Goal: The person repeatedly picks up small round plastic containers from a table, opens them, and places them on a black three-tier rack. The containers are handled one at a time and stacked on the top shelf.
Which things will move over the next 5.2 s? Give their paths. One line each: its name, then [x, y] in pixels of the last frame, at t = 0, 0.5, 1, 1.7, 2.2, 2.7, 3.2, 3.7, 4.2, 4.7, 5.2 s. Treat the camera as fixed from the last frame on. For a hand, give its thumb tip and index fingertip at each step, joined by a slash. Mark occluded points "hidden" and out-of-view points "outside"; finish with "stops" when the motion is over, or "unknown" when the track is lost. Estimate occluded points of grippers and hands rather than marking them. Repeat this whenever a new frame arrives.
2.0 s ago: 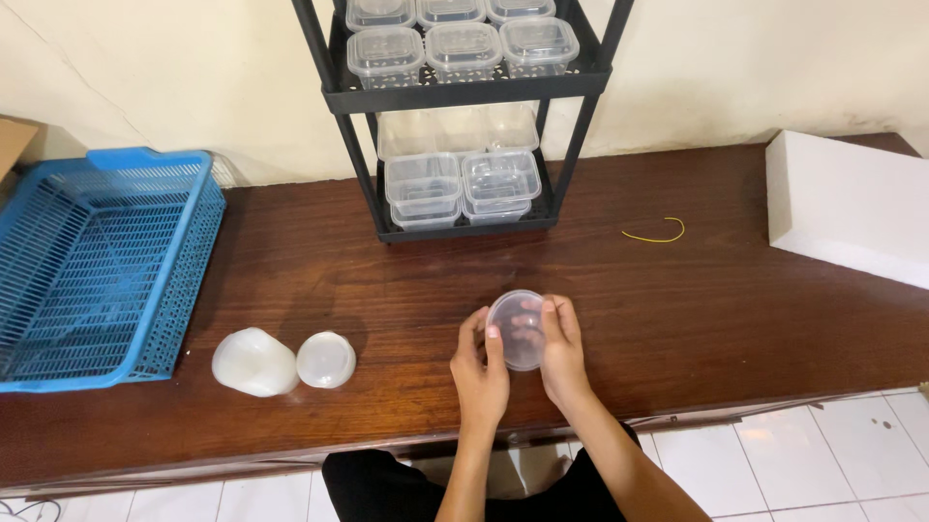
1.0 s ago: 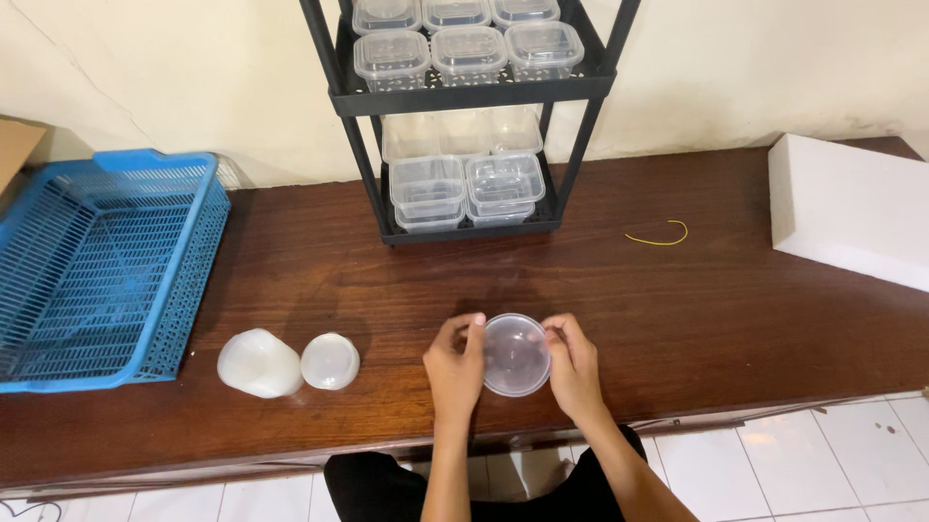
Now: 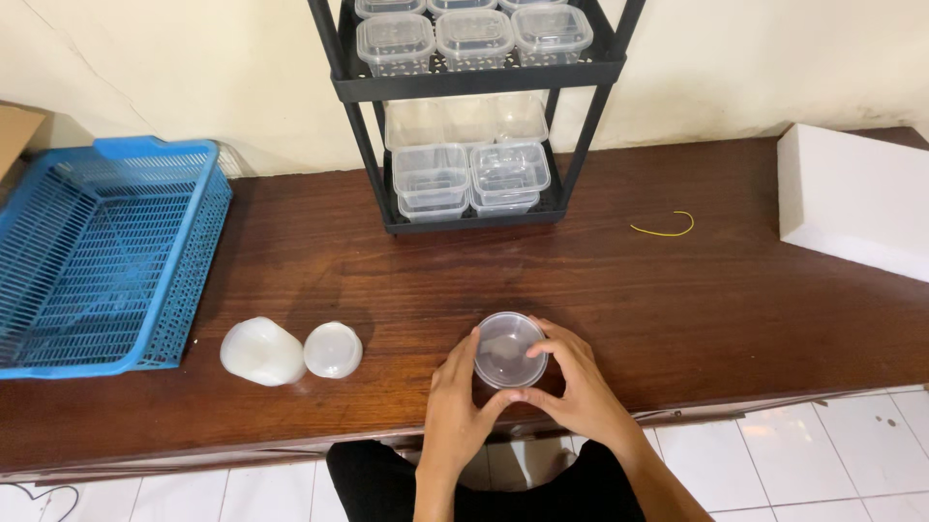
round clear lidded plastic container: [509, 349] [505, 336] [513, 287] outside outside hidden outside outside outside outside outside
left hand: [518, 391]/[473, 333] [520, 386]/[471, 319] [527, 359]/[476, 275] [598, 183]/[472, 17] [456, 13]/outside outside outside outside outside outside outside
right hand: [515, 397]/[527, 353] [516, 385]/[527, 342] [529, 353]/[541, 294] [678, 85]/outside outside outside outside outside outside outside outside

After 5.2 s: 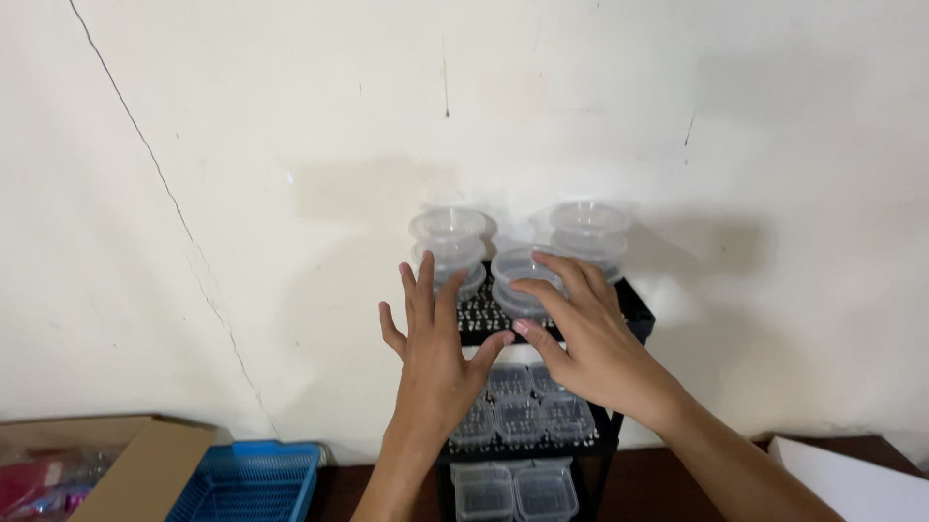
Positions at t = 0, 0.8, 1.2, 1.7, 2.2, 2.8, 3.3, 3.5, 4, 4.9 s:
left hand: [513, 337]/[460, 273] outside outside outside outside outside outside outside outside outside
right hand: [518, 329]/[518, 290] outside outside outside outside outside outside outside outside outside

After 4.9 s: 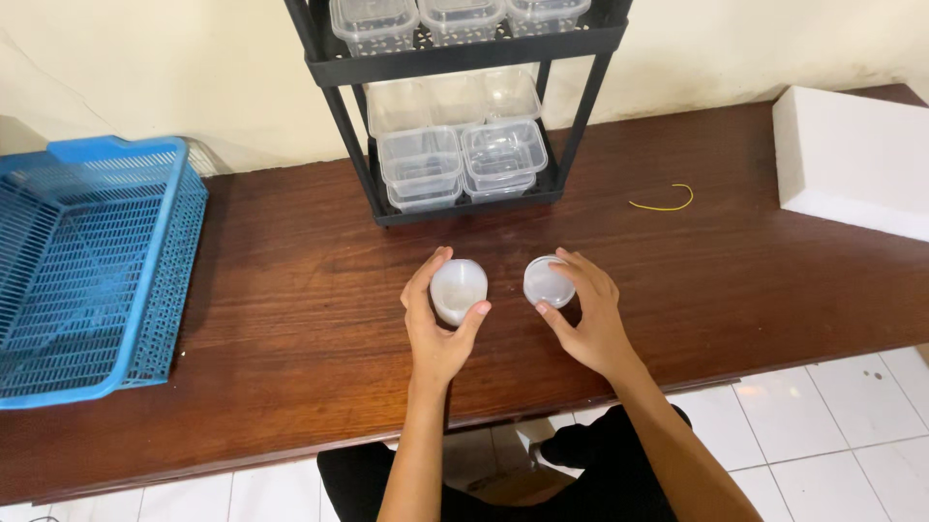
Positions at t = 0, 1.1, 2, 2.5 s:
small clear plastic cup: [459, 287] [448, 293] [477, 368] [478, 365]
left hand: [490, 304]/[443, 260] [484, 317]/[422, 266] [514, 391]/[460, 345] [514, 389]/[463, 339]
right hand: [541, 310]/[553, 270] [543, 310]/[549, 283] [543, 310]/[546, 301] [553, 310]/[547, 309]

